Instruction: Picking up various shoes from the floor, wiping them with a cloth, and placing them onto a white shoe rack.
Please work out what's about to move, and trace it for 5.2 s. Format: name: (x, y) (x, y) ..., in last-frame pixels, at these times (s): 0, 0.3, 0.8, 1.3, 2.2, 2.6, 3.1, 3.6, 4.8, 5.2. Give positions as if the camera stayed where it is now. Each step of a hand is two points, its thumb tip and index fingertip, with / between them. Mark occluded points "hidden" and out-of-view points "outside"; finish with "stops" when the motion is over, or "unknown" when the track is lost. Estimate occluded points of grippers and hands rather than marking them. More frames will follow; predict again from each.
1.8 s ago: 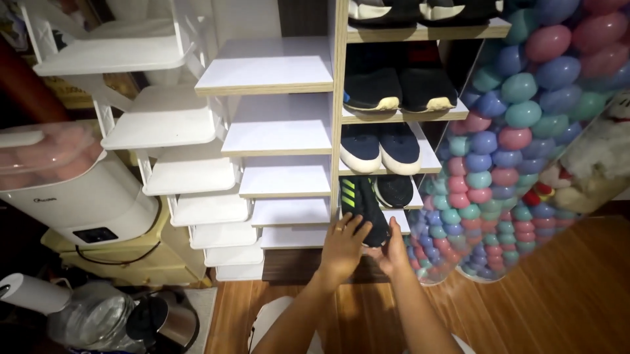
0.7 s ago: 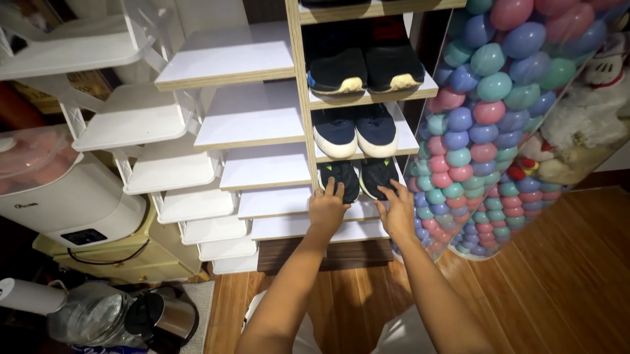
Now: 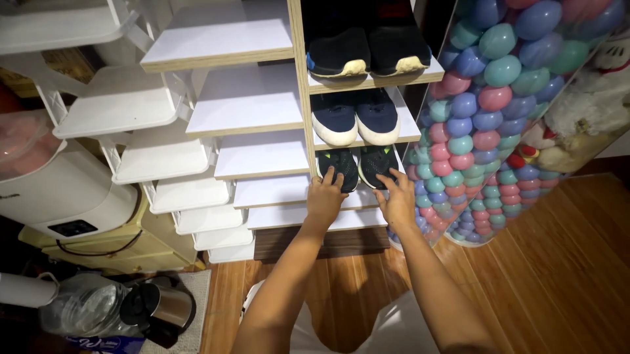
black sneaker with green stripes: (337, 168) (338, 167) (336, 194) (336, 194) hidden hidden hidden hidden hidden hidden
black sneaker with green stripes: (378, 165) (379, 165) (372, 189) (372, 189) hidden hidden hidden hidden hidden hidden
left hand: (346, 198)/(341, 175) (344, 197)/(339, 172) (336, 219)/(324, 191) (107, 207)/(98, 161) unknown
right hand: (376, 194)/(378, 175) (374, 193)/(378, 173) (361, 220)/(378, 187) (212, 202)/(206, 166) unknown

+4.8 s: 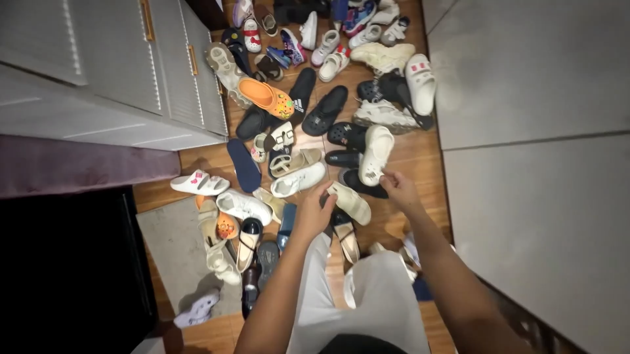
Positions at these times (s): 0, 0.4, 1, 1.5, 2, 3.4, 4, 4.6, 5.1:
black clog with colorful charms: (254, 122) (254, 122) (254, 122) (254, 122) (281, 10) outside (268, 19) (269, 35) (275, 32)
black clog with silver letter charm: (325, 110) (325, 110) (325, 110) (325, 110) (325, 110) (325, 110) (325, 110) (325, 110) (336, 61)
left hand: (335, 196)/(331, 182) (333, 100)/(328, 89) (318, 65)/(312, 56) (310, 58)/(301, 51) (309, 57)/(300, 47) (305, 47)/(289, 40) (271, 57)/(274, 53) (267, 62)/(264, 56) (274, 60)/(269, 60)
right hand: (381, 179)/(382, 171) (353, 103)/(355, 99) (330, 69)/(331, 62) (313, 54)/(309, 37) (313, 51)/(317, 39) (308, 14)/(313, 25) (380, 34)/(376, 40) (371, 59)/(370, 65) (324, 65)/(327, 52)

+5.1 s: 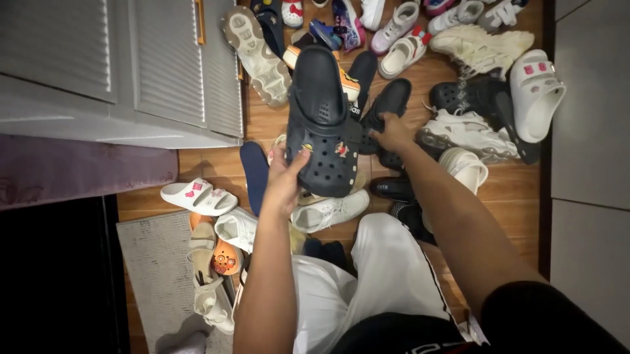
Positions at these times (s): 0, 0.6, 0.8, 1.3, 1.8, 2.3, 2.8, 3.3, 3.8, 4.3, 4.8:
black clog with colorful charms: (321, 123) (327, 124) (330, 132) (337, 270) outside outside outside hidden hidden hidden hidden
black clog with silver letter charm: (384, 111) (386, 111) (383, 155) hidden hidden hidden hidden hidden hidden hidden hidden
left hand: (306, 152)/(298, 140) (313, 145)/(304, 134) (320, 147)/(310, 133) (319, 258)/(316, 229) outside/(367, 336) outside outside outside outside outside outside
right hand: (372, 136)/(381, 118) (380, 134)/(388, 128) (378, 143)/(391, 133) (383, 295)/(391, 274) outside outside outside outside outside outside outside

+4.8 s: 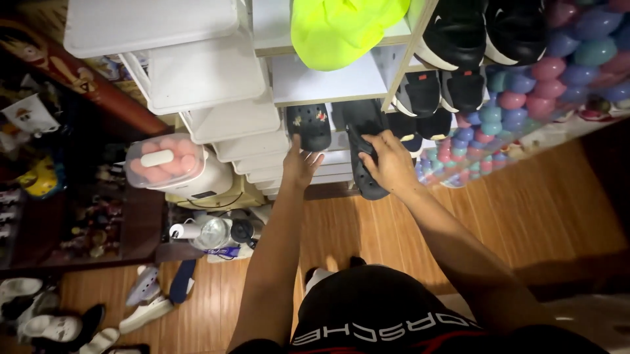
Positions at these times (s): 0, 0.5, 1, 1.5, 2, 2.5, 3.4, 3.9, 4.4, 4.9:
black clog with silver letter charm: (367, 148) (355, 152) (380, 156) (389, 144) (387, 109) (357, 206) (332, 213) (356, 208) (329, 188) (319, 153)
neon yellow cloth: (345, 29) (345, 29) outside (352, 58) (353, 109) (330, 123) (325, 152) (331, 150) (304, 133) (278, 144)
left hand: (297, 138)/(303, 139) (350, 166)/(349, 153) (364, 16)/outside (341, 61)/(333, 46) (330, 131)/(339, 101) (320, 158)/(318, 121) (319, 132)/(322, 109) (323, 160)/(332, 137) (303, 115)/(315, 109) (265, 128)/(277, 125)
right hand: (361, 156)/(365, 137) (376, 146)/(399, 119) (406, 139)/(377, 144) (423, 129)/(392, 126) (378, 133)/(367, 119) (352, 168)/(351, 127) (337, 156)/(334, 120) (324, 178)/(332, 136) (322, 193)/(328, 136) (345, 148)/(315, 134)

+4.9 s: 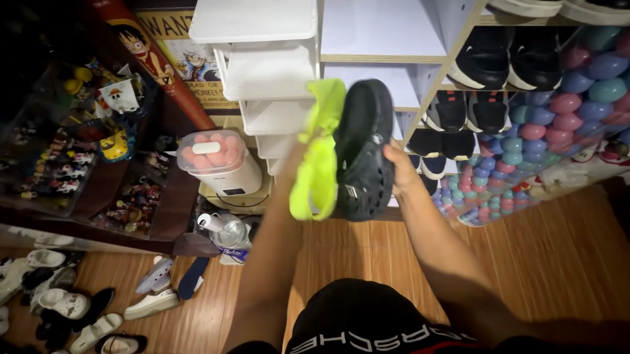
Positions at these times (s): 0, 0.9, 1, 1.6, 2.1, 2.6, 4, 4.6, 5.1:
black clog with silver letter charm: (362, 152) (375, 129) (361, 130) (382, 131) (399, 136) (396, 133) (287, 72) (292, 71) (292, 69)
neon yellow cloth: (318, 149) (334, 192) (334, 188) (348, 199) (353, 183) (362, 225) (257, 165) (250, 165) (262, 175)
left hand: (315, 130)/(324, 130) (340, 177)/(335, 165) (348, 168)/(329, 147) (355, 173)/(353, 163) (357, 193)/(362, 172) (344, 183)/(357, 172) (245, 123)/(252, 125) (241, 122)/(250, 124) (246, 135)/(261, 138)
right hand: (387, 149)/(360, 137) (403, 126)/(385, 126) (393, 129)/(373, 127) (377, 138)/(400, 124) (409, 131)/(401, 116) (428, 129)/(398, 112) (290, 82)/(289, 88) (293, 76)/(305, 87) (348, 135)/(354, 146)

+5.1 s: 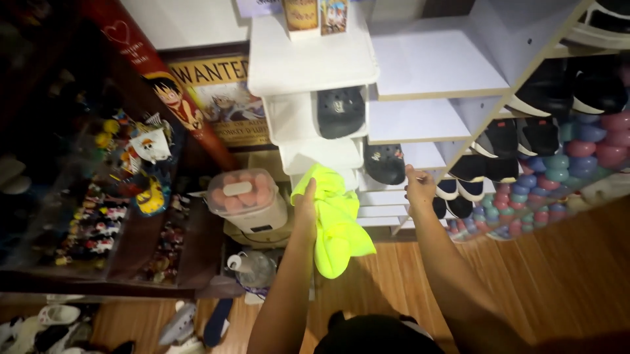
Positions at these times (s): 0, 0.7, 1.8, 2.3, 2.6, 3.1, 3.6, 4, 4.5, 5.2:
black clog with colorful charms: (385, 163) (435, 209) (469, 195) (454, 168) (469, 221) (464, 228) (459, 207) (457, 230) (459, 141) (450, 182)
neon yellow cloth: (335, 218) (384, 205) (436, 222) (451, 220) (411, 194) (412, 188) (407, 185) (398, 251) (465, 201) (414, 216)
left hand: (315, 179)/(326, 178) (377, 184)/(375, 184) (452, 212)/(444, 218) (486, 221)/(475, 203) (446, 174)/(434, 174) (408, 152)/(414, 156) (426, 175)/(418, 168) (421, 241)/(425, 212) (478, 209)/(471, 190) (425, 191)/(410, 177)
right hand: (406, 164)/(411, 173) (465, 228)/(447, 215) (499, 200)/(462, 194) (475, 206)/(470, 176) (468, 235)/(468, 203) (493, 243)/(459, 213) (488, 221)/(458, 192) (486, 237)/(454, 207) (481, 189)/(466, 166) (493, 191)/(476, 172)

